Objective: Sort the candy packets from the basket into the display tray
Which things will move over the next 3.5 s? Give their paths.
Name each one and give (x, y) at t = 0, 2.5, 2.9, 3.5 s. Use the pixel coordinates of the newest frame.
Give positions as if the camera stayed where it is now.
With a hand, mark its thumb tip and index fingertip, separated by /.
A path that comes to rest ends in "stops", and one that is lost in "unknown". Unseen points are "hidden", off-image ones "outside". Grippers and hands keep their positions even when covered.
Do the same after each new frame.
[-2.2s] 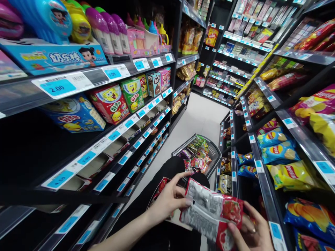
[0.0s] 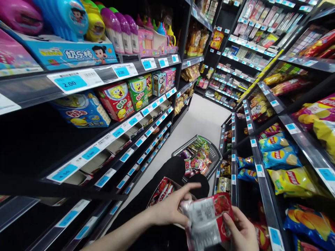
red QQ gummy candy packet: (208, 220) (210, 212) (209, 212) (206, 205)
left hand: (193, 234)/(202, 186) (190, 205)/(191, 206) (194, 204)/(192, 188) (198, 215)/(199, 182)

